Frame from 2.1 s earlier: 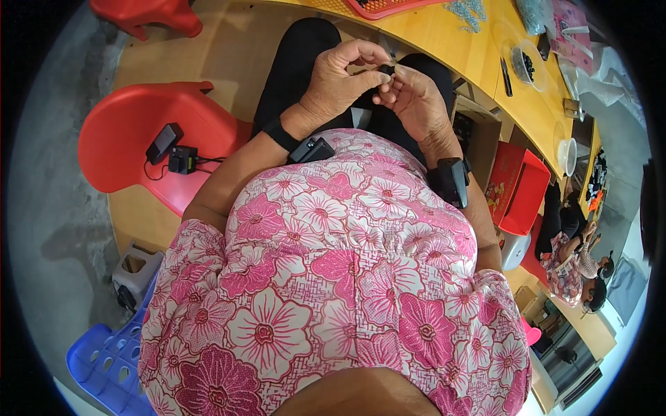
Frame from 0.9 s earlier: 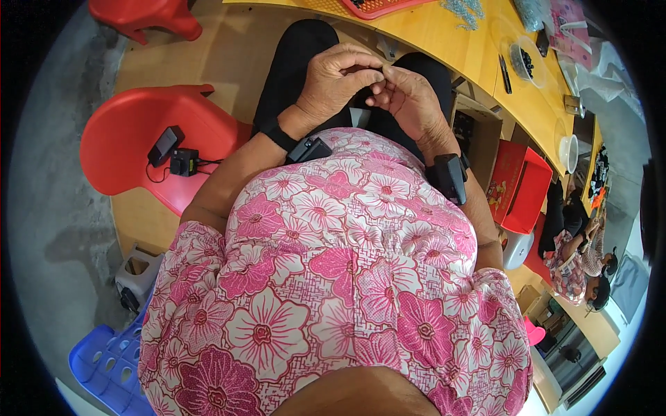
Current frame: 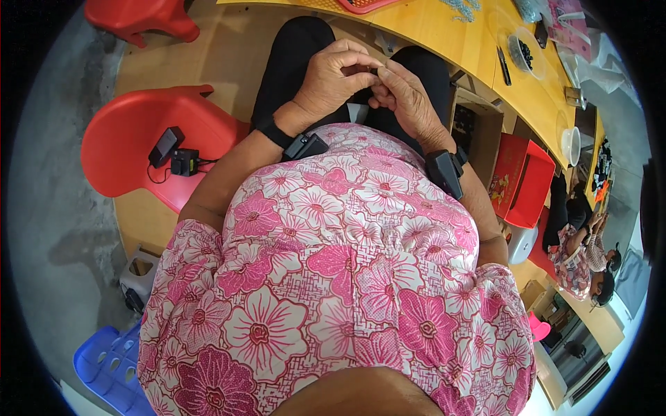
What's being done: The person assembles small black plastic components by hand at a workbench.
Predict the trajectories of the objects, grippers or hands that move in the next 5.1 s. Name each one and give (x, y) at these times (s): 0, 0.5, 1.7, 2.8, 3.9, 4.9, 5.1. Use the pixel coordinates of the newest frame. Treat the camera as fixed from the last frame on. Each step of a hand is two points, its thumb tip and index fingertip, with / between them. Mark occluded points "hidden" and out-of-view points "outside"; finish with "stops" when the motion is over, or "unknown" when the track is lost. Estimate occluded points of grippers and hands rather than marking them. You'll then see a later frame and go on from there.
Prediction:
left hand: (375, 78)/(378, 62) (383, 76)/(389, 60) (379, 68)/(384, 57) (367, 70)/(380, 71) (375, 71)/(379, 61) (379, 70)/(377, 69) (375, 69)/(377, 76)
right hand: (384, 69)/(377, 83) (377, 74)/(372, 70) (397, 54)/(379, 68) (367, 74)/(353, 76) (397, 61)/(381, 74) (388, 65)/(384, 64) (390, 67)/(384, 67)

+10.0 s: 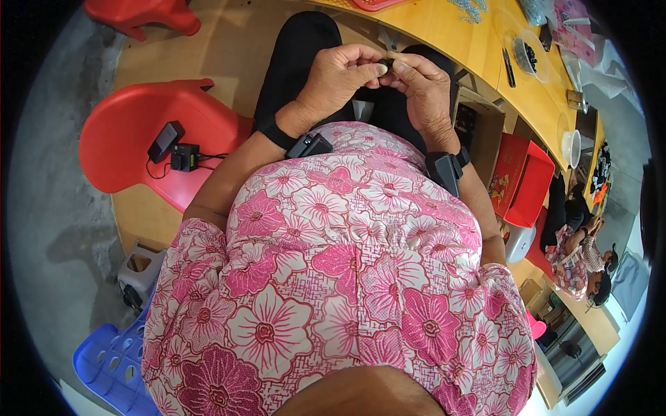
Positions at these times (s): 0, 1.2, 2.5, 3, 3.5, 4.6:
right hand: (398, 64)/(389, 58) (396, 59)/(383, 71) (394, 59)/(384, 55) (400, 61)/(390, 64) (400, 60)/(385, 72) (377, 74)/(373, 67)

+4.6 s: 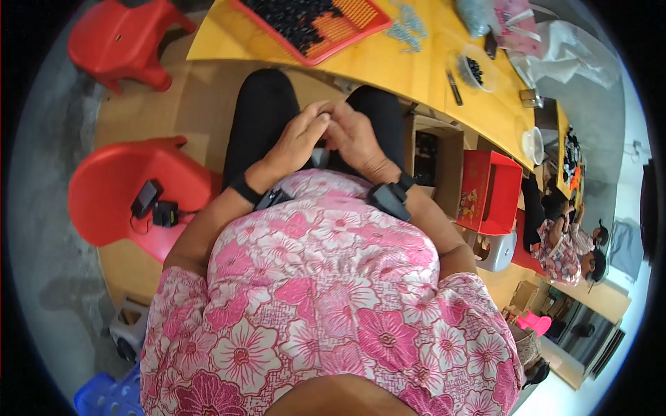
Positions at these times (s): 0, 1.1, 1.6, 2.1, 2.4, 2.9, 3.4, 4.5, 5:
left hand: (327, 119)/(337, 106) (331, 112)/(334, 103) (315, 120)/(321, 112) (318, 116)/(326, 109) (319, 115)/(331, 109) (320, 111)/(335, 107) stops
right hand: (327, 122)/(323, 115) (331, 114)/(323, 111) (478, 63)/(472, 67) (418, 21)/(417, 19) (330, 28)/(325, 22) (321, 41)/(310, 35) (342, 20)/(334, 12) (307, 19)/outside (281, 17)/outside

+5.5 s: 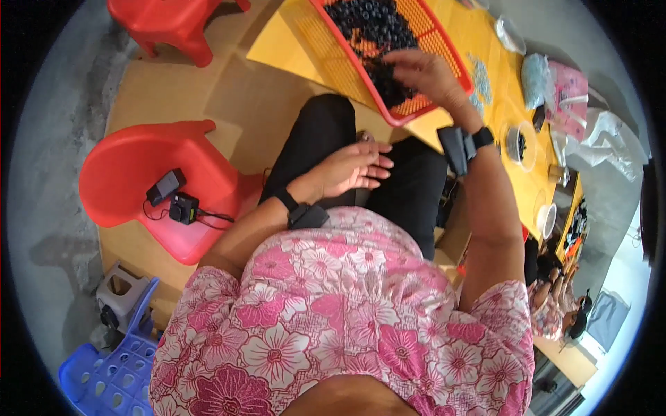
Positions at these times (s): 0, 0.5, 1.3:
right hand: (398, 76)/(388, 62) (429, 88)/(426, 74) (423, 77)/(422, 69)

